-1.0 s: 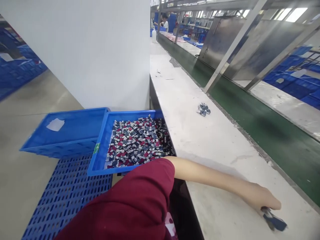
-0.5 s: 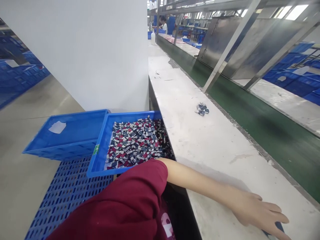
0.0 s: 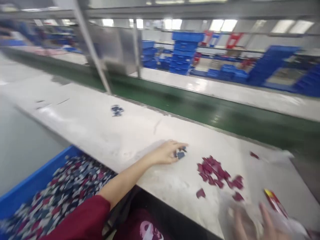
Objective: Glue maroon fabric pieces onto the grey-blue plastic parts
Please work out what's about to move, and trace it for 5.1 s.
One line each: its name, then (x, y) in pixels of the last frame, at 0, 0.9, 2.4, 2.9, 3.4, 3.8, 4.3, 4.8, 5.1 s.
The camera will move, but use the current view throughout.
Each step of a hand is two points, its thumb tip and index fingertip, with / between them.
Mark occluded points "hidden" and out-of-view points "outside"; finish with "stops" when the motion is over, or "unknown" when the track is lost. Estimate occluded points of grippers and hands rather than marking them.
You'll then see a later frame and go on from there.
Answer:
grey-blue plastic part: (179, 155) (182, 168) (182, 168) stops
translucent plastic glue bottle: hidden (237, 211) (205, 190) (202, 192) (195, 186) (195, 185) (201, 187) (236, 196) (256, 206)
left hand: (177, 160)/(189, 147) (182, 172)/(181, 167) (177, 168)/(178, 163) (177, 169)/(179, 163) (176, 169)/(179, 162) (176, 168)/(178, 162) (176, 169)/(178, 161) (178, 168)/(178, 160) (180, 168)/(180, 164)

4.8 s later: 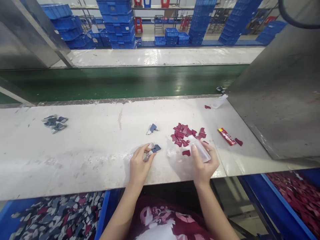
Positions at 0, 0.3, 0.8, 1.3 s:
translucent plastic glue bottle: (199, 149) (213, 147) (210, 146) (229, 144)
right hand: (192, 148)/(199, 144) (206, 147)/(225, 145) (206, 146)/(213, 141) (207, 151)/(218, 146)

